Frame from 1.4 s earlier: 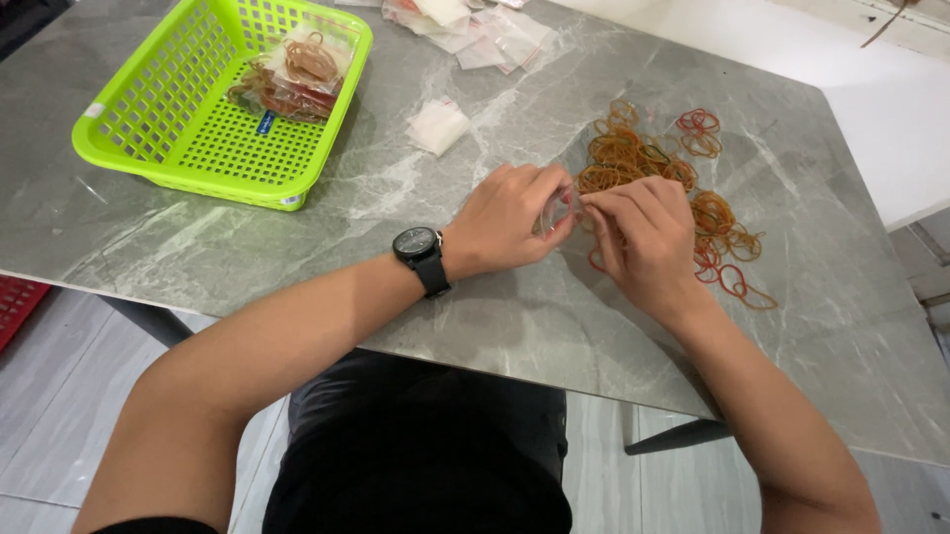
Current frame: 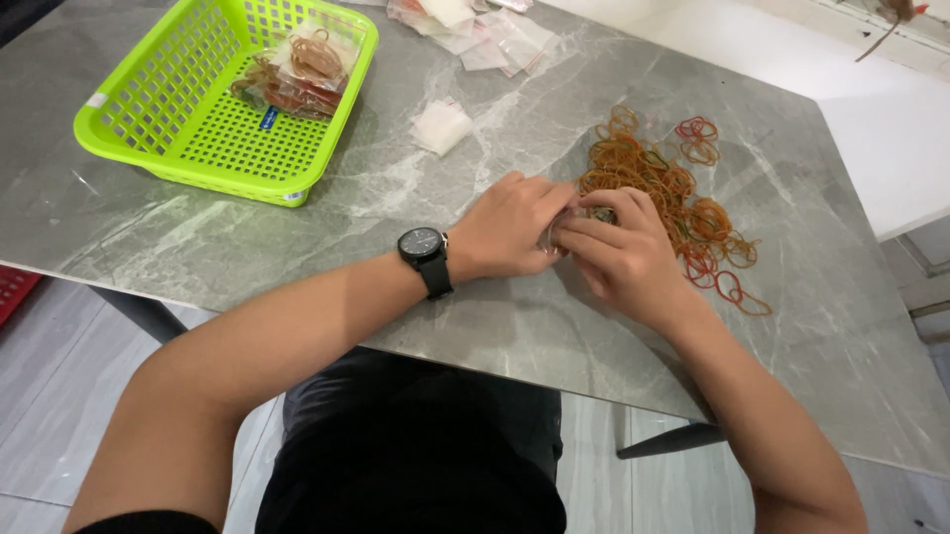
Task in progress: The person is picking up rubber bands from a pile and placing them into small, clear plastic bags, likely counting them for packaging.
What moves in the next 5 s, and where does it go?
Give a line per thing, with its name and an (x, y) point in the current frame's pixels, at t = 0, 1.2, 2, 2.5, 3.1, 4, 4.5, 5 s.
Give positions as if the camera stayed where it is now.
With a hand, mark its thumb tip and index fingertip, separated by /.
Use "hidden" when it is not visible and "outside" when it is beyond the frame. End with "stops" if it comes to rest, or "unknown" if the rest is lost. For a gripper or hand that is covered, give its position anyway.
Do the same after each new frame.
small clear zip bag: (561, 227) (557, 219) (576, 210) (553, 229) (565, 221) stops
left hand: (559, 251)/(571, 209) (571, 239)/(568, 206) (579, 218)/(593, 184) (562, 187)/(559, 220) (579, 199)/(580, 206) (558, 199)/(548, 198) (564, 213)/(553, 208) (569, 206)/(558, 204)
right hand: (567, 232)/(559, 236) (576, 250)/(563, 224) (582, 225)/(582, 203) (582, 214)/(574, 202) (589, 210)/(592, 201) (564, 226)/(563, 225) (542, 247)/(547, 225) (555, 231)/(550, 230)

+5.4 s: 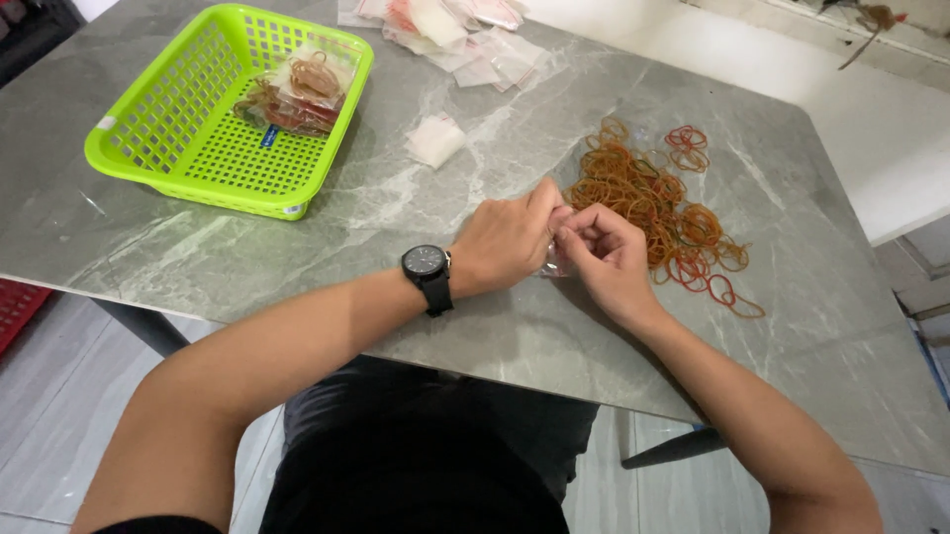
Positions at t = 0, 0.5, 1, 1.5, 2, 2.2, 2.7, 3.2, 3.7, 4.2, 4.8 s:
small clear zip bag: (555, 252) (547, 219) (550, 228) (515, 100) (331, 63) (330, 64) stops
left hand: (566, 210)/(551, 213) (553, 175)/(535, 184) (561, 200)/(549, 196) (489, 90)/(488, 78) (309, 56)/(282, 27) (352, 46)/(286, 3) (456, 145)/(416, 130) (442, 142)/(426, 93) (445, 131)/(433, 125) (469, 105)/(461, 109) (564, 188)/(568, 186)
right hand: (560, 229)/(557, 231) (549, 231)/(552, 253) (549, 234)/(547, 266) (550, 251)/(549, 264) (536, 273)/(531, 270) (536, 275)/(531, 273) (532, 276)/(529, 269) (533, 272)/(530, 266) (531, 275)/(532, 270) (529, 278)/(531, 272) (608, 185)/(551, 195)

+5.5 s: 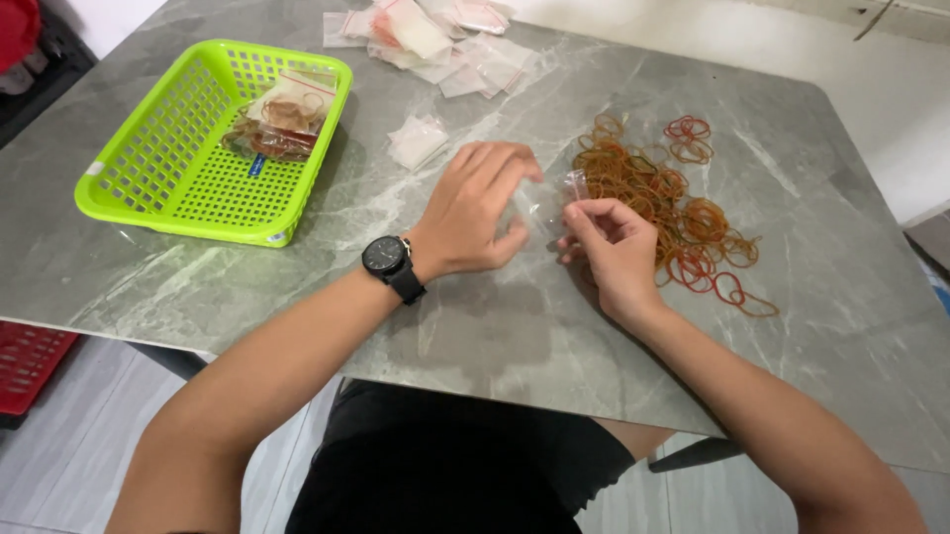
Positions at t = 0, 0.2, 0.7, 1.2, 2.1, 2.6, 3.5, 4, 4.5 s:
small clear zip bag: (549, 203) (531, 251) (524, 247) (542, 206) (530, 246) (516, 247) (523, 245) (535, 241) (541, 226)
small clear zip bag: hidden hidden hidden hidden (539, 221) (490, 168) (409, 144) stops
left hand: (520, 216)/(538, 178) (557, 223)/(557, 185) (544, 212)/(545, 216) (541, 211)/(518, 207) (538, 213)/(531, 211) (506, 151)/(500, 174) (543, 227)/(533, 166) (546, 274)/(556, 207) (557, 251)/(555, 194)
right hand: (568, 210)/(569, 210) (550, 228)/(553, 224) (546, 230)/(551, 216) (564, 215)/(561, 219) (537, 247)/(542, 230) (541, 243)/(545, 238) (546, 240)/(551, 231) (554, 239)/(557, 225) (597, 197)/(593, 189)

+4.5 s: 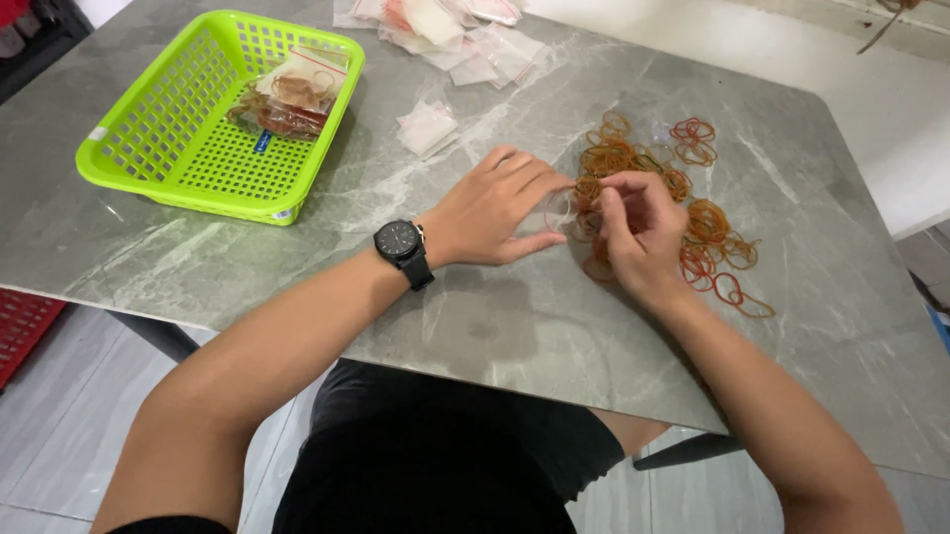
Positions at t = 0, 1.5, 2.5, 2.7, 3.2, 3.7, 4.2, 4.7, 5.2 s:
small clear zip bag: (552, 215) (557, 210) (555, 208) (555, 212) (548, 213) (554, 237) (561, 243) (560, 243) (538, 213)
small bunch of brown rubber bands: (589, 190) (577, 198) (576, 194) (573, 196) (557, 215) hidden hidden hidden hidden
left hand: (567, 241)/(568, 184) (568, 236)/(569, 180) (566, 234)/(567, 180) (569, 244)/(565, 177) (566, 240)/(563, 179) (572, 263)/(563, 207) (563, 244)/(579, 192) (553, 244)/(565, 217) (540, 223)/(538, 204)
right hand: (608, 190)/(604, 182) (591, 199)/(583, 202) (594, 200)/(582, 194) (607, 207)/(575, 194) (581, 238)/(555, 207) (540, 270)/(530, 233) (531, 275)/(530, 231) (533, 274)/(534, 254) (552, 245)/(538, 215)

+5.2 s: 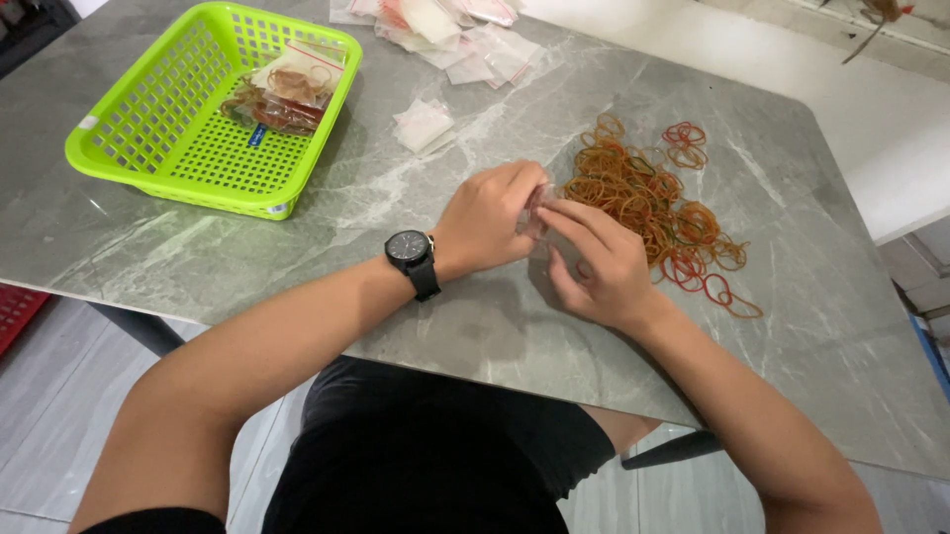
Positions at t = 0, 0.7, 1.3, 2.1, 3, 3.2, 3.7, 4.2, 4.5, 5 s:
left hand: (537, 221)/(536, 202) (548, 228)/(539, 208) (548, 234)/(550, 207) (528, 202)/(530, 188) (526, 205)/(531, 191) (526, 205)/(532, 190) (527, 207)/(532, 189) (529, 208)/(534, 189) (547, 223)/(541, 187) (537, 207)/(541, 187)
right hand: (550, 243)/(537, 212) (544, 247)/(537, 216) (533, 262)/(531, 236) (612, 212)/(598, 205) (601, 224)/(603, 219) (600, 221)/(604, 215) (602, 215)/(610, 212) (609, 203)/(607, 202) (604, 196)/(604, 194) (600, 192)/(595, 193)

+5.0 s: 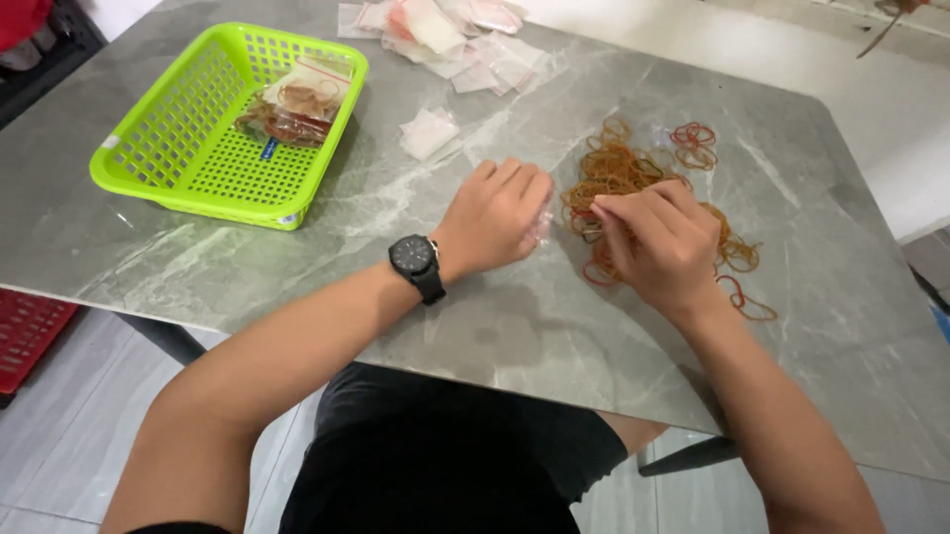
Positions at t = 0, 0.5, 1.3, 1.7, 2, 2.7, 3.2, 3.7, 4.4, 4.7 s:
small clear zip bag: (540, 224) (548, 236) (548, 241) (554, 240) (558, 240) (556, 238) (555, 237) (555, 281) (541, 215) (549, 229)
left hand: (539, 214)/(542, 194) (545, 215)/(549, 197) (544, 215)/(547, 205) (559, 227)/(557, 230) (556, 216)/(562, 214) (569, 238)/(566, 236) (544, 221)/(555, 206) (573, 243)/(565, 237) (537, 212)/(542, 198) (536, 230)/(550, 210)
right hand: (600, 198)/(595, 200) (595, 203)/(590, 198) (546, 265)/(531, 238) (529, 291)/(530, 260) (538, 272)/(541, 251) (542, 281)/(555, 271) (558, 267)/(547, 243) (540, 293)/(557, 280) (572, 261)/(547, 234) (552, 276)/(533, 250)

